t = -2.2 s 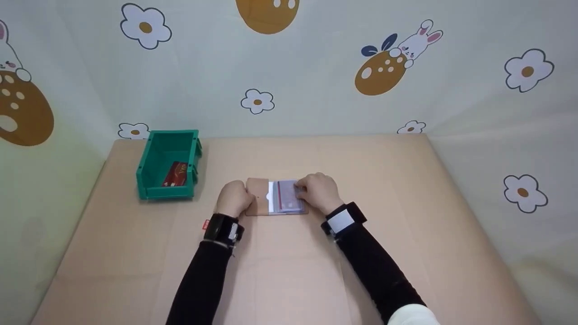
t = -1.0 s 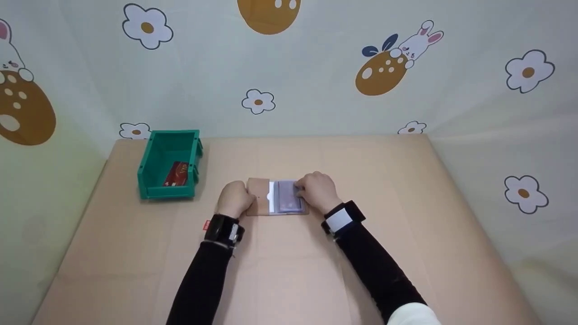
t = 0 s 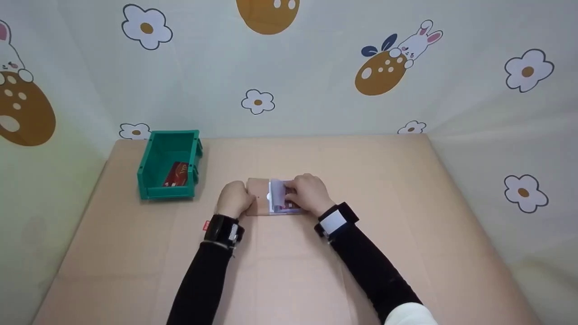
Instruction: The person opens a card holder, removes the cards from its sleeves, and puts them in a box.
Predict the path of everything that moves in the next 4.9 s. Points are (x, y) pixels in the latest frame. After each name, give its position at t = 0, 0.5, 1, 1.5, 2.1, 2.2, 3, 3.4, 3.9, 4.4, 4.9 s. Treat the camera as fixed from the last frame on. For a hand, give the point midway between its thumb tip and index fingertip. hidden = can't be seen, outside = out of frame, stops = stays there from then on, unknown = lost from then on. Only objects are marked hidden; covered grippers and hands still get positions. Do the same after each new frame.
right hand: (280, 193) (276, 190) (269, 197) (270, 198) (270, 198) (271, 198) (273, 194) (291, 185) stops

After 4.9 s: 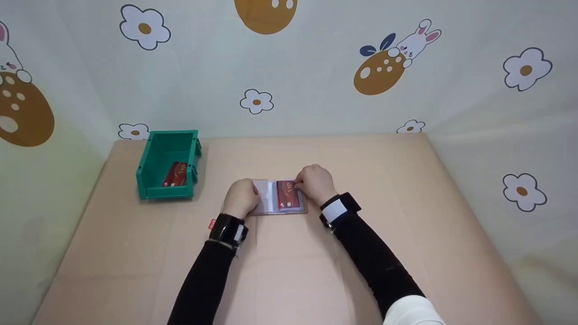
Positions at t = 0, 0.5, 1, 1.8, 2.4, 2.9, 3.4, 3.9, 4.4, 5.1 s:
red VIP card: (288, 195) (288, 195) (288, 194) (287, 195) (282, 194) (275, 194) (271, 194) (270, 194) (270, 191) (251, 169)
left hand: (251, 200) (268, 201) (272, 201) (272, 203) (265, 202) (257, 201) (254, 200) (253, 201) (252, 196) (233, 176)

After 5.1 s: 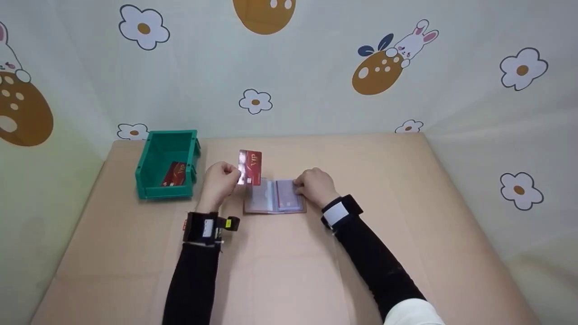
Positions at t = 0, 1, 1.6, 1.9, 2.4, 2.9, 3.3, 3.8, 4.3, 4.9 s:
red VIP card: (250, 168) (160, 164) (165, 163) (173, 173) stops
left hand: (233, 176) (140, 172) (145, 170) (149, 169) (151, 168) (187, 167) (217, 174) (236, 183) (249, 193) (249, 202)

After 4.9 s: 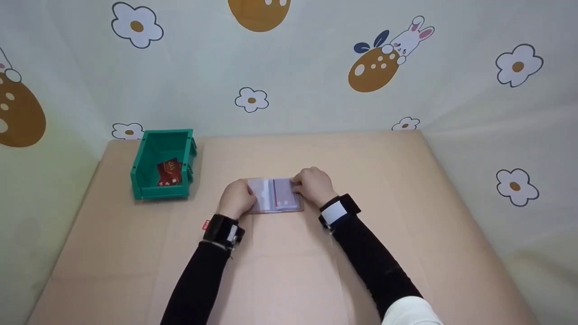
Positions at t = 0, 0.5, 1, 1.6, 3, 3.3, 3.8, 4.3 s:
left hand: (246, 201) (245, 202) (244, 201) (245, 201) (244, 199) (242, 198) (242, 198) (238, 190)
right hand: (288, 188) (289, 181) (288, 183) (285, 187) (272, 188) (264, 190) stops

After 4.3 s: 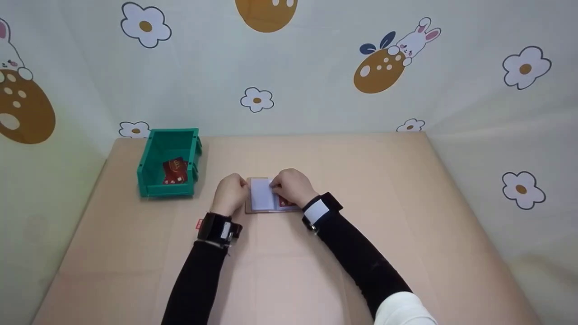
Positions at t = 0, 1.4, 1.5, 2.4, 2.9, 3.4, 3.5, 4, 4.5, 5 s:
left hand: (242, 189) (248, 198) (248, 199) (247, 199) (248, 199) (247, 198) (248, 198) (254, 196) (270, 200) (274, 200)
right hand: (268, 190) (275, 184) (279, 183) (292, 181) stops

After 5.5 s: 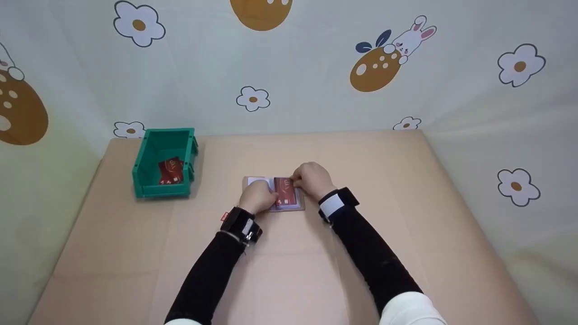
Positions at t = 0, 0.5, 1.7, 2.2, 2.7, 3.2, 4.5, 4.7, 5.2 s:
red VIP card: (284, 191) (283, 192) (275, 192) (272, 190) (272, 178) (268, 170) (165, 156) (160, 157) (160, 159)
left hand: (270, 200) (267, 199) (258, 200) (256, 197) (257, 189) (255, 180) (148, 163) (143, 164) (142, 163)

